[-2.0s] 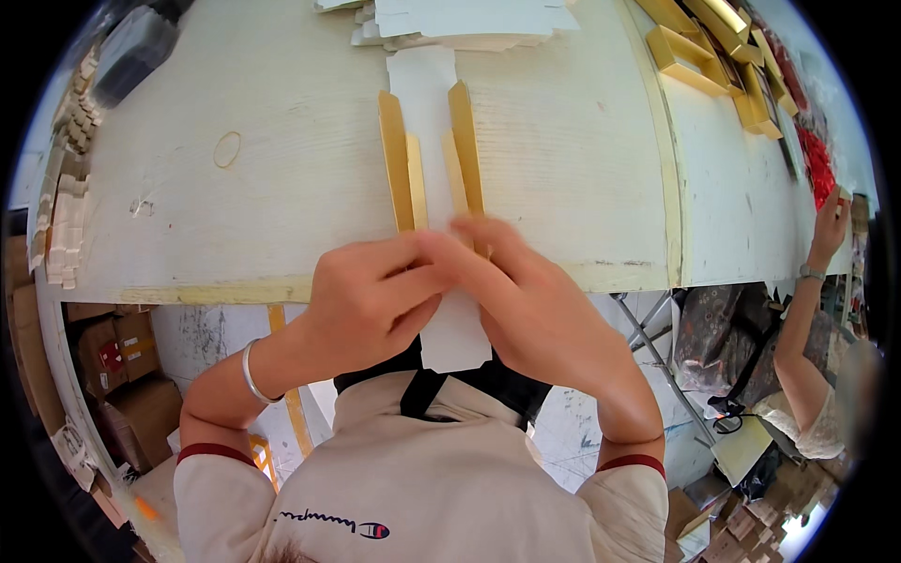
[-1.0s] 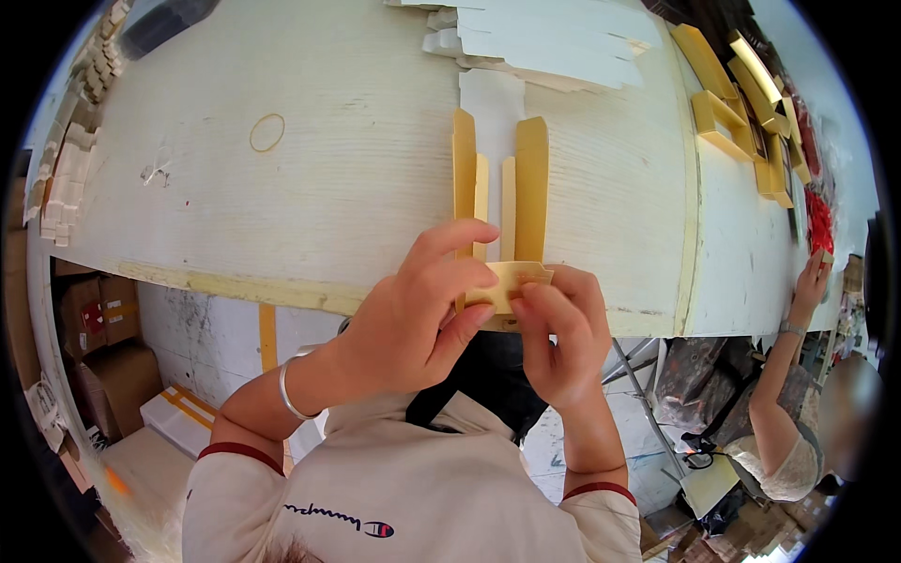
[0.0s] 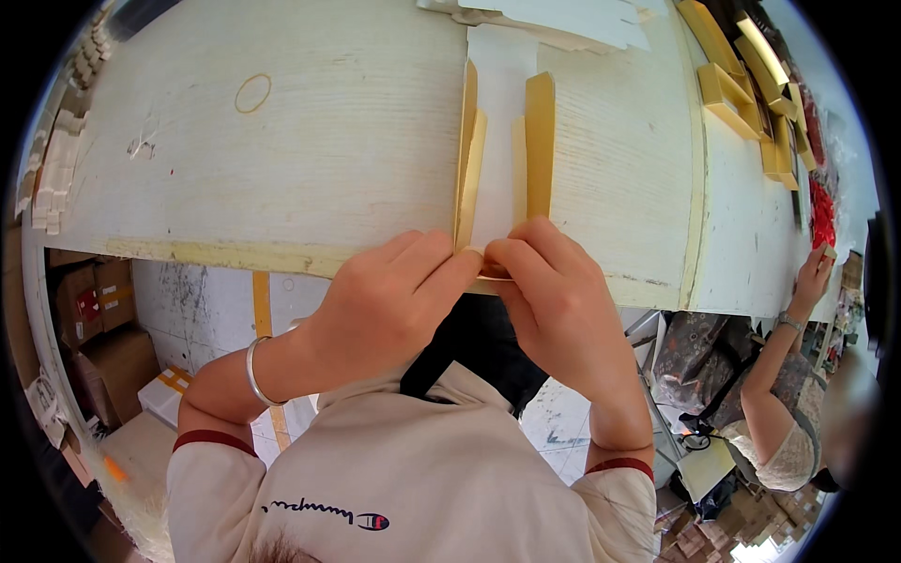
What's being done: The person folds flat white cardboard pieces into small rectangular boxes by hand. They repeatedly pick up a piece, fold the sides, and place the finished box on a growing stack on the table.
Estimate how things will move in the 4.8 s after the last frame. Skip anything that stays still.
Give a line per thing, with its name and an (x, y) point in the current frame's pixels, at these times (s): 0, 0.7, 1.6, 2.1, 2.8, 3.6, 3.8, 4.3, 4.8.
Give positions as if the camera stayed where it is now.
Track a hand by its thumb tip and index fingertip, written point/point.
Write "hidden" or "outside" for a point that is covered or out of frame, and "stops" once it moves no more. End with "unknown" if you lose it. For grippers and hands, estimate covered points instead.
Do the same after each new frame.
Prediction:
gold and white cardboard box: (498, 176) (511, 173) (497, 229) (514, 232) (512, 215) (513, 219) (512, 216) (502, 205) (503, 198)
left hand: (448, 274)/(465, 256) (418, 259)/(431, 250) (459, 306)/(510, 278) (458, 330)/(487, 293) (486, 303)/(507, 295) (494, 338)/(514, 296) (482, 323)/(504, 283) (484, 303)/(492, 271) (491, 293)/(502, 254)
right hand: (496, 279)/(494, 265) (514, 276)/(526, 279) (571, 246)/(571, 184) (567, 277)/(550, 221) (529, 305)/(532, 293) (514, 324)/(510, 298) (512, 308)/(522, 296) (527, 290)/(559, 269) (514, 281)/(527, 253)

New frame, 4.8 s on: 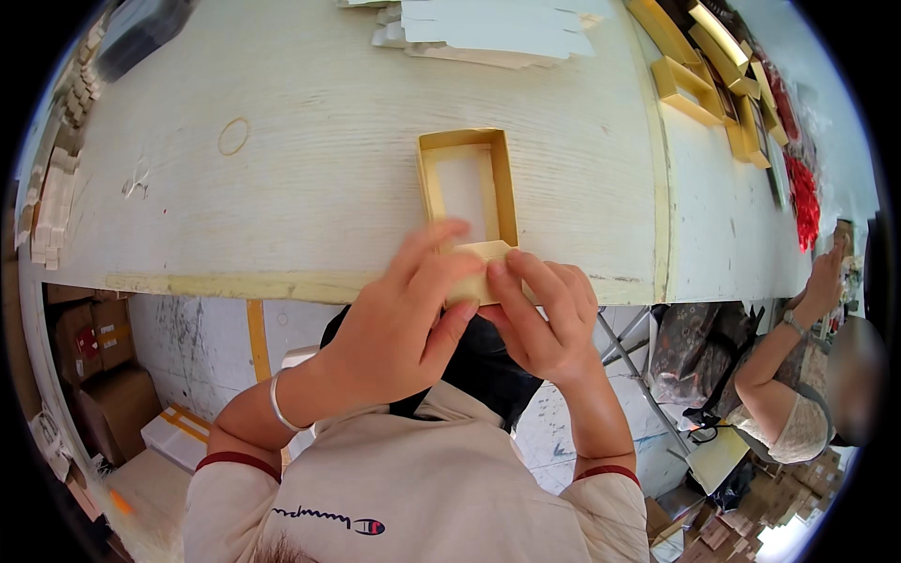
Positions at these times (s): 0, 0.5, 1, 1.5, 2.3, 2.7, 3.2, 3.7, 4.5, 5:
gold and white cardboard box: (469, 215) (473, 219) (486, 226) (473, 229) (447, 223) (694, 104) (725, 16) stops
gold and white cardboard box: (489, 21) (489, 21) (489, 21) (489, 21) (489, 21) (489, 21) outside (471, 220) (469, 222) (483, 210)
left hand: (463, 304)/(469, 266) (437, 316)/(451, 302) (435, 307)/(432, 294) (424, 317)/(431, 289) (442, 174)/(469, 136) (435, 77)/(449, 29) (436, 17)/(450, 3) (432, 336)/(437, 320) (443, 303)/(450, 286) (452, 262)/(453, 244)
right hand: (487, 292)/(492, 263) (496, 310)/(481, 290) (489, 318)/(471, 294) (487, 317)/(487, 302) (456, 300)/(479, 209) (710, 193)/(712, 159) (613, 140)/(633, 85) (504, 331)/(524, 310) (499, 294)/(503, 279) (485, 300)/(497, 292)

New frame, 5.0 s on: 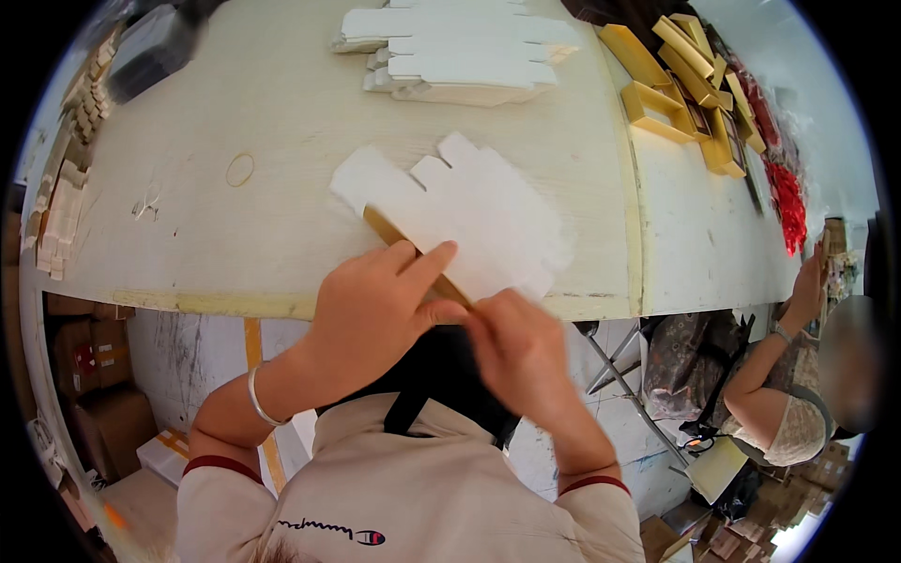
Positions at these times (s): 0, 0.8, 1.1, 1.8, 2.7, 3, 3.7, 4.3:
gold and white cardboard box: (458, 239) (456, 268) (450, 280) (442, 275) (446, 247) (449, 243) (440, 246) (440, 238)
left hand: (431, 286)/(432, 270) (439, 249)/(456, 238) (427, 355)/(428, 332) (391, 248)/(412, 204) (387, 322)/(402, 309) (430, 322)/(439, 302) (432, 325)/(434, 315) (433, 300)/(441, 273)
right hand: (463, 321)/(474, 314) (465, 296)/(467, 281) (479, 342)/(473, 310) (479, 309)/(480, 304) (455, 321)/(469, 314) (454, 327)/(462, 314) (471, 341)/(448, 318) (455, 307)/(460, 276)

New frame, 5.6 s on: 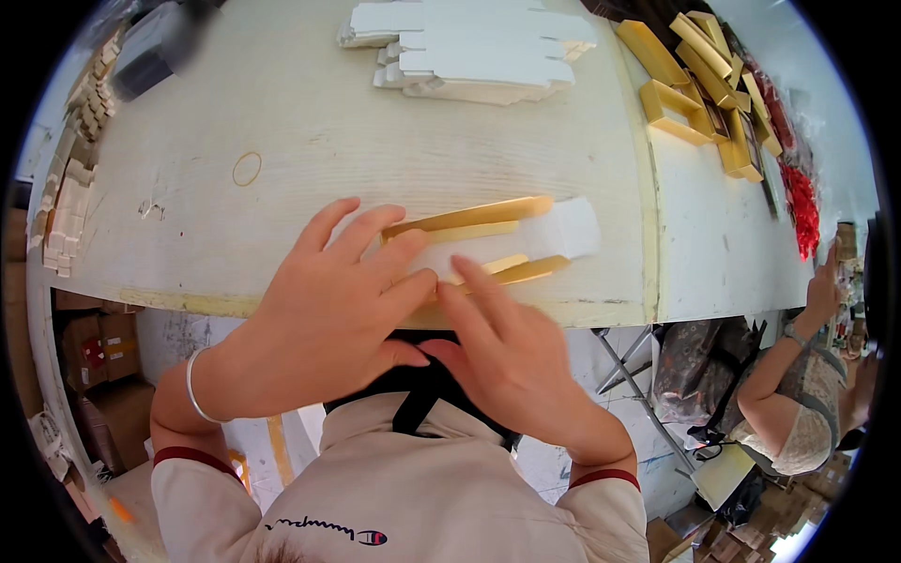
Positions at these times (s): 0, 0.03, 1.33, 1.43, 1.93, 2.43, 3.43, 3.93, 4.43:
gold and white cardboard box: (465, 251) (461, 252) (453, 252) (453, 250) (458, 243) (456, 237) (456, 235) (692, 129) hidden
left hand: (391, 311)/(412, 289) (382, 310)/(404, 287) (452, 330)/(469, 323) (450, 329)/(467, 324) (458, 335)/(468, 308) (439, 312)/(439, 275) (415, 318)/(429, 314) (369, 277)/(369, 243) (399, 271)/(410, 259)
right hand: (432, 347)/(440, 297) (454, 335)/(460, 286) (483, 335)/(482, 305) (503, 336)/(484, 296) (498, 334)/(479, 312) (490, 310)/(503, 282) (482, 313)/(482, 309) (691, 225)/(703, 179) (502, 98)/(501, 47)

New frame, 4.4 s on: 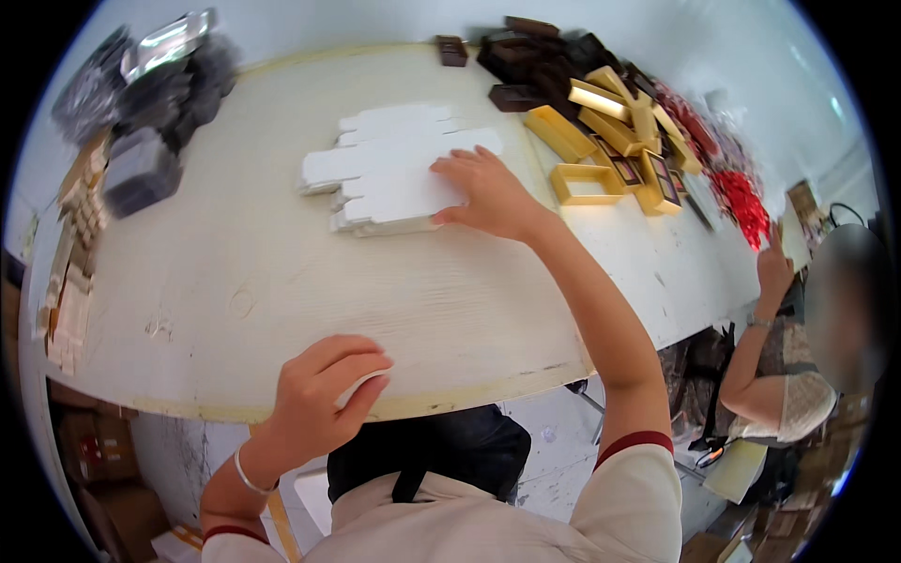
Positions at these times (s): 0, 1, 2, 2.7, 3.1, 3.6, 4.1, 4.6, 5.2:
gold and white cardboard box: (401, 160) (417, 349) (417, 367) (419, 361) (420, 364) (420, 369) (422, 375) (439, 363) (441, 359)
left hand: (377, 375)/(384, 366) (403, 406)/(399, 383) (391, 375)/(391, 350) (400, 342)/(440, 311) (405, 339)/(442, 317) (412, 355)/(442, 332) (396, 414)/(391, 389) (428, 423)/(416, 387) (426, 427)/(420, 409)
right hand: (442, 218)/(435, 172) (460, 392)/(461, 378) (410, 422)/(396, 376) (441, 396)/(435, 378) (434, 421)/(428, 401) (427, 398)/(424, 387) (444, 393)/(442, 385) (459, 413)/(450, 397) (467, 430)/(466, 404)

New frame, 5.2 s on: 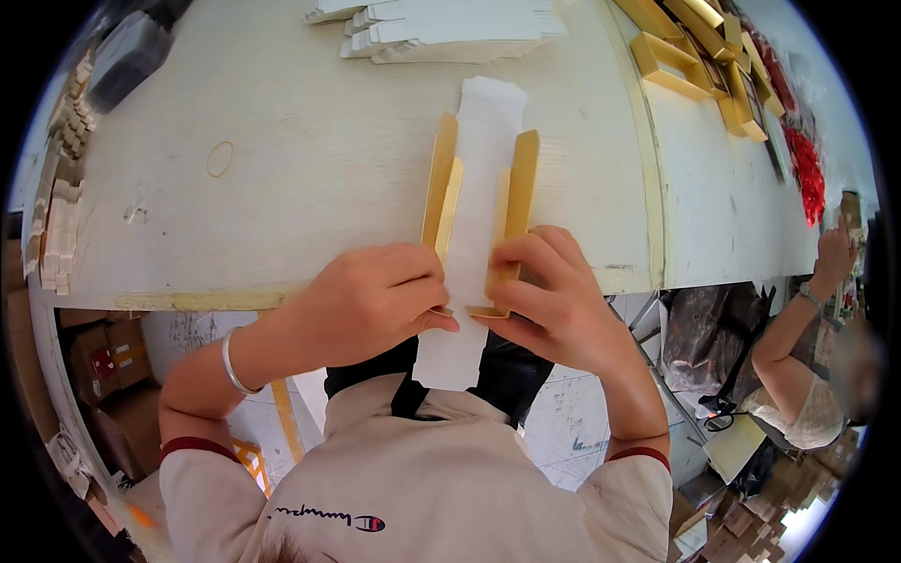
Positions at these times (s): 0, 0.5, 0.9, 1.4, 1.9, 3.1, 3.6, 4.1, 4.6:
gold and white cardboard box: (473, 232) (468, 229) (458, 224) (464, 216) (470, 212) (473, 237) (485, 225) (482, 212) (479, 207)
left hand: (443, 323)/(438, 297) (459, 309)/(467, 299) (474, 343)/(466, 298) (462, 306)/(451, 271) (453, 309)/(458, 292) (385, 280)/(400, 265) (413, 292)/(436, 277) (459, 291)/(457, 275) (468, 288)/(472, 284)
right hand: (494, 331)/(498, 297) (502, 330)/(488, 313) (494, 320)/(489, 296) (488, 299)/(494, 270) (493, 313)/(486, 278) (486, 327)/(495, 273) (499, 332)/(499, 274) (507, 294)/(522, 285) (526, 322)/(509, 290)

